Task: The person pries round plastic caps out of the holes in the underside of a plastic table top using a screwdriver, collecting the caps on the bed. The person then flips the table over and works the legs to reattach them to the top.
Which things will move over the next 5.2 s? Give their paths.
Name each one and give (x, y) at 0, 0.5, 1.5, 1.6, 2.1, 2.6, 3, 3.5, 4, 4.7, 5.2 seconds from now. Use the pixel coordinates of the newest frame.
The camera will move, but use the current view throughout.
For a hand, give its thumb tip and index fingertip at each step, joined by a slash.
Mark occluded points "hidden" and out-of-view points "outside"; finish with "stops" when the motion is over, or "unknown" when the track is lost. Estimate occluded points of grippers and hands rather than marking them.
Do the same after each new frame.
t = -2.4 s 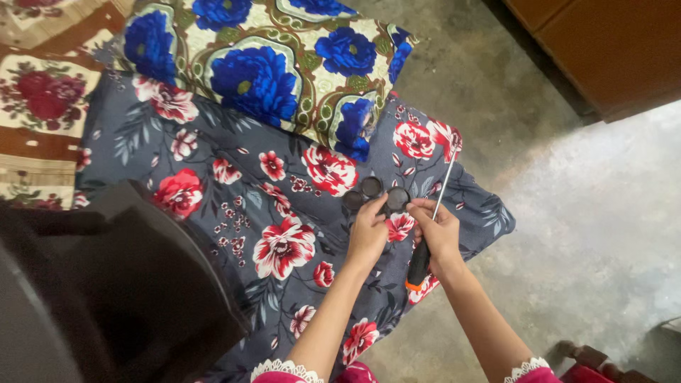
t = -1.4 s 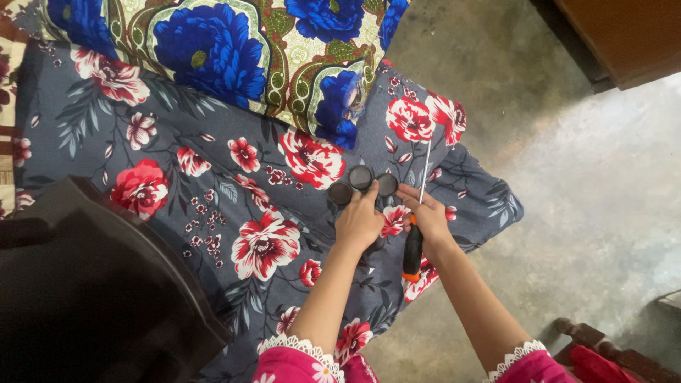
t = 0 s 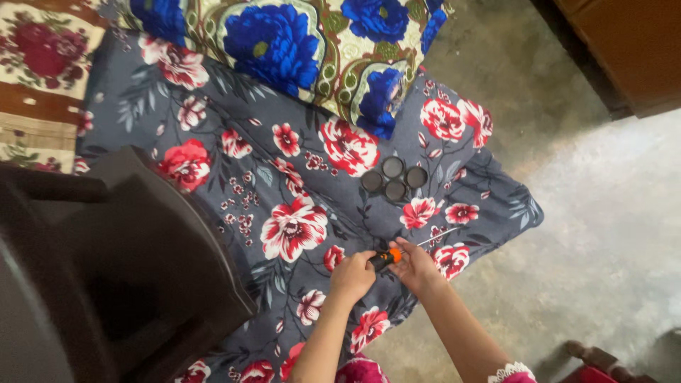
dark brown plastic table: (101, 277) (101, 277) (101, 277) (101, 277) (101, 277) (101, 277) (101, 277) outside outside outside outside
left hand: (369, 262)/(373, 252) (377, 271)/(380, 256) (383, 314)/(390, 292) (381, 332)/(389, 308) outside/(350, 365) outside outside outside outside outside outside
right hand: (405, 244)/(398, 239) (406, 252)/(400, 249) (403, 274)/(392, 261) (400, 284)/(388, 269) (369, 314)/(349, 294) outside outside outside/(170, 347) outside/(131, 382) outside/(166, 338) (146, 309)/(125, 294)

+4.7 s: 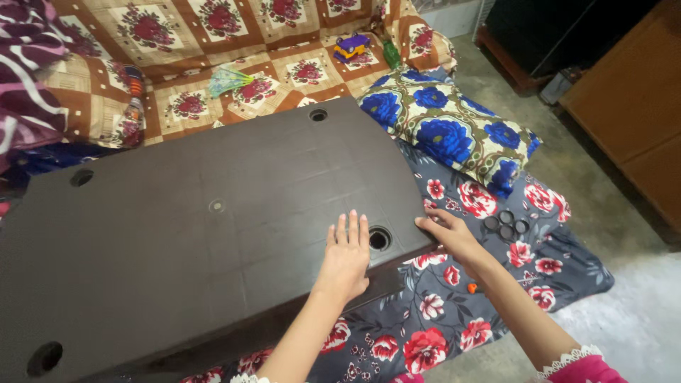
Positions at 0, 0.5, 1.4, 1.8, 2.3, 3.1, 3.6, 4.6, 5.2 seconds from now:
dark brown plastic table: (216, 226) (207, 211) (200, 190) (200, 182) (208, 173) (208, 169) (203, 178) (201, 182) (174, 200)
left hand: (360, 282)/(360, 217) (341, 230)/(342, 171) (326, 175)/(318, 132) (320, 147)/(303, 119) (305, 128)/(294, 101) (296, 119)/(282, 93) (300, 121)/(286, 93) (284, 116)/(287, 94) (260, 150)/(260, 109)
right hand: (421, 221)/(423, 214) (426, 192)/(408, 192) (325, 183)/(345, 166) (319, 160)/(338, 148) (310, 137)/(321, 128) (317, 151)/(310, 141) (302, 127)/(332, 115) (304, 148)/(306, 136) (275, 180)/(284, 174)

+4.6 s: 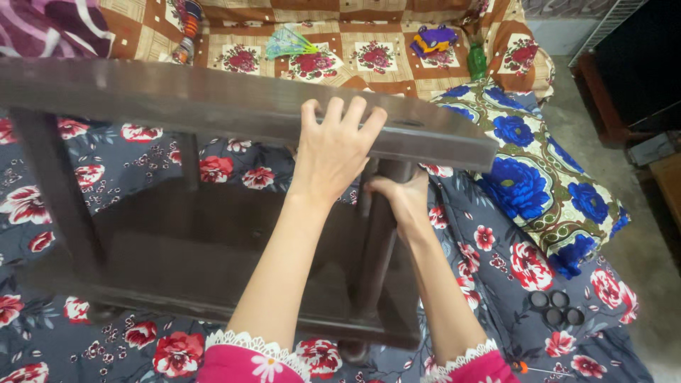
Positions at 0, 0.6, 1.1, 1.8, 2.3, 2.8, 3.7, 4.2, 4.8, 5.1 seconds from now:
dark brown plastic table: (234, 197) (195, 225) (225, 221) (241, 229) (240, 223) (245, 216) (251, 213) stops
left hand: (358, 139)/(372, 114) (319, 183)/(336, 138) (381, 222)/(408, 206) (398, 281)/(408, 241) (439, 280)/(417, 265) (436, 266)/(418, 251) (438, 282)/(425, 272) (429, 274)/(421, 242) (434, 282)/(423, 262) (433, 281)/(424, 266)
right hand: (369, 182)/(375, 166) (326, 224)/(338, 216) (361, 270)/(368, 262) (407, 291)/(406, 295) (480, 310)/(477, 288) (459, 281)/(474, 256) (467, 285)/(471, 259) (467, 282)/(487, 258) (464, 275)/(482, 274) (466, 275)/(482, 270)

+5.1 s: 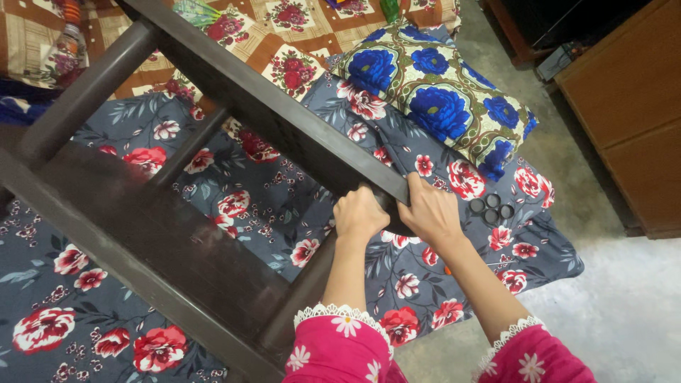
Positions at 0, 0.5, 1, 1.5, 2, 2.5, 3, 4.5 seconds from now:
left hand: (377, 211)/(368, 200) (387, 232)/(382, 216) (384, 223)/(365, 207) (366, 217)/(364, 197) (371, 222)/(361, 191) (370, 227)/(361, 194) (360, 236)/(356, 197) (390, 239)/(382, 230)
right hand: (401, 196)/(413, 188) (400, 206)/(406, 183) (414, 202)/(414, 178) (406, 200)/(406, 172) (384, 186)/(413, 182) (395, 197)/(408, 176) (424, 213)/(424, 186) (376, 181)/(400, 169)

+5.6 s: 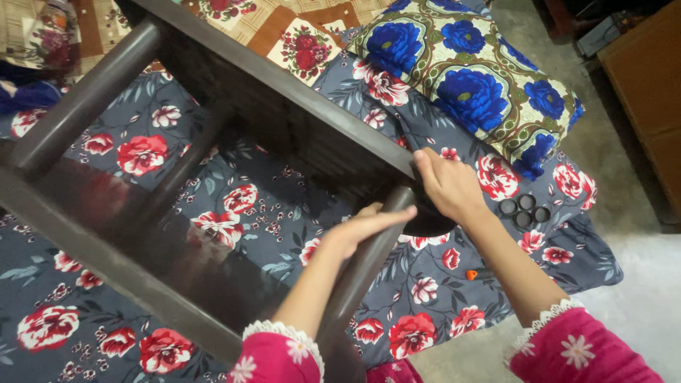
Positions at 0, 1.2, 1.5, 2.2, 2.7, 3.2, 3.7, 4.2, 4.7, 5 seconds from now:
dark brown plastic table: (202, 197) (221, 207) (221, 205) (222, 206) (235, 205) (239, 196) stops
left hand: (412, 214)/(399, 214) (438, 218)/(412, 215) (413, 224)/(392, 197) (410, 227)/(393, 193) (404, 181)/(385, 178) (413, 171)/(408, 136) (413, 164)/(406, 134) stops
right hand: (419, 155)/(423, 162) (452, 159)/(458, 185) (444, 157)/(448, 185) (450, 152)/(454, 180) (452, 210)/(463, 207) (413, 190)/(395, 184) (397, 187)/(394, 191) (385, 193)/(389, 198) (407, 178)/(397, 178) (401, 180)/(397, 189)

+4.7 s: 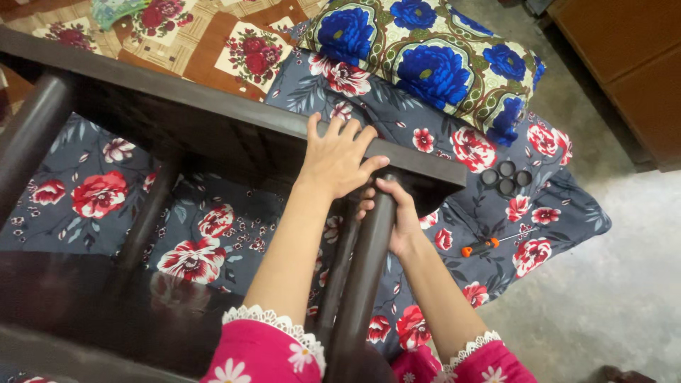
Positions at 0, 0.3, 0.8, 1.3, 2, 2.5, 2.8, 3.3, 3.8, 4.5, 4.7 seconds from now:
dark brown plastic table: (197, 234) (202, 235) (202, 242) (201, 237) (194, 244) (194, 243) (210, 230) (250, 227) (299, 246) (305, 245) (307, 242)
left hand: (384, 160)/(370, 133) (388, 163)/(373, 133) (388, 160)/(374, 130) (387, 167)/(378, 129) (100, 141)/(103, 124) (78, 156)/(21, 116) (67, 178)/(6, 148) (87, 230)/(29, 211) (157, 311)/(106, 316) (164, 311)/(114, 319) (165, 308)/(121, 318)
right hand: (380, 178)/(370, 180) (374, 182)/(372, 191) (378, 194)/(377, 195) (379, 183)/(372, 189) (355, 220)/(370, 217) (355, 238)/(378, 221) (356, 236)/(378, 218) (396, 180)/(409, 164) (409, 144)/(415, 133) (395, 135)/(429, 88) (369, 130)/(403, 60)

